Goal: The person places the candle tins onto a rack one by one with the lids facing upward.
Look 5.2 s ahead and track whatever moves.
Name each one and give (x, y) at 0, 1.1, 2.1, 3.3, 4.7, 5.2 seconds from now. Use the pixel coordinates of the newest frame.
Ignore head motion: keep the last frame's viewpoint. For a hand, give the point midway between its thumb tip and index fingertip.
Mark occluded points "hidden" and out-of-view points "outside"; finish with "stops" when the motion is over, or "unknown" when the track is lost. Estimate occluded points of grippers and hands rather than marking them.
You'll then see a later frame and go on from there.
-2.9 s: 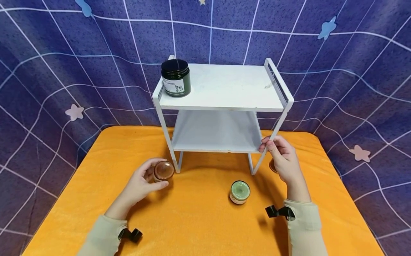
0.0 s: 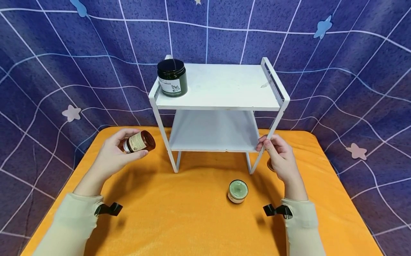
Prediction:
amber candle jar with silver lid: (139, 142) (134, 135) (129, 123) (125, 112) (126, 72) (128, 57)
left hand: (139, 142) (132, 135) (125, 123) (121, 109) (118, 67) (120, 51)

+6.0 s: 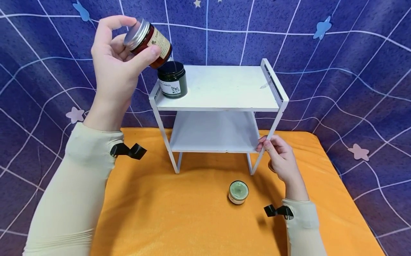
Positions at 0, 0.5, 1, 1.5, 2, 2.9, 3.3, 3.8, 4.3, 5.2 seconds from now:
amber candle jar with silver lid: (149, 43) (167, 43) (185, 45) (195, 54) (198, 62) (201, 77) stops
left hand: (142, 38) (163, 37) (184, 40) (195, 48) (200, 54) (203, 74) (203, 77) (203, 77) (201, 72) (163, 62)

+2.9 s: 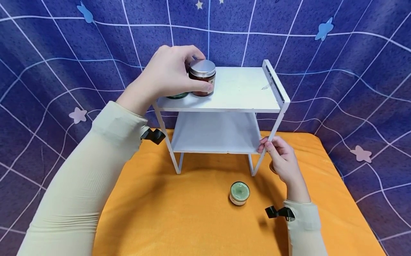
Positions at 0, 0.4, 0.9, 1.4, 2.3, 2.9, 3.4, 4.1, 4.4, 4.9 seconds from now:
left hand: (205, 75) (204, 78) (204, 78) (203, 73) (165, 64) (147, 86) (144, 113) (164, 135) (165, 136) (165, 139)

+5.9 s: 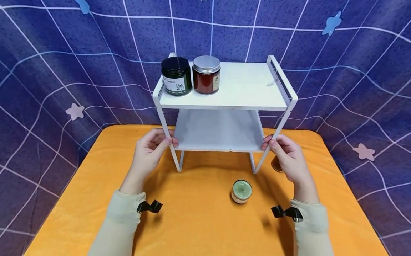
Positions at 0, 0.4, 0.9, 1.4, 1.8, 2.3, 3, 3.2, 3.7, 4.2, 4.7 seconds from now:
right hand: (264, 141) (264, 142) (265, 147) (270, 147) (279, 145) (285, 146) (280, 154) (279, 156) (278, 159) (276, 160) (276, 161)

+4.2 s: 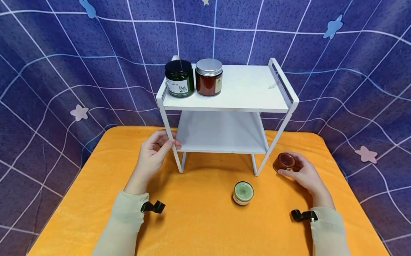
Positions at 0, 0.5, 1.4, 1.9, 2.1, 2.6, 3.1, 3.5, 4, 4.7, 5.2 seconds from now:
amber candle jar with silver lid: (284, 163) (283, 163) (289, 160) (290, 159) (290, 158) (291, 156) (293, 154) (294, 153) (292, 152) (292, 148) (295, 146)
right hand: (278, 162) (277, 163) (281, 159) (281, 159) (282, 158) (286, 155) (287, 154) (287, 153) (287, 152) (287, 148) (290, 144)

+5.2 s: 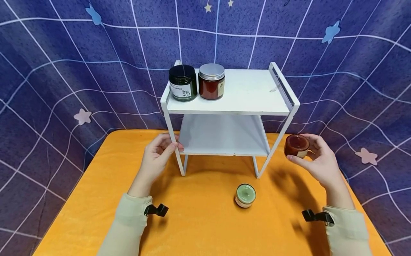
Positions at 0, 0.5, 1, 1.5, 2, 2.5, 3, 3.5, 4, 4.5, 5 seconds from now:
amber candle jar with silver lid: (297, 147) (301, 143) (303, 140) (306, 136) (308, 132) (310, 130) (311, 129) (312, 128) (316, 126) (316, 124) (317, 122)
right hand: (291, 147) (295, 142) (297, 140) (304, 135) (305, 133) (306, 132) (308, 131) (307, 129) (310, 127) (311, 124) (316, 119)

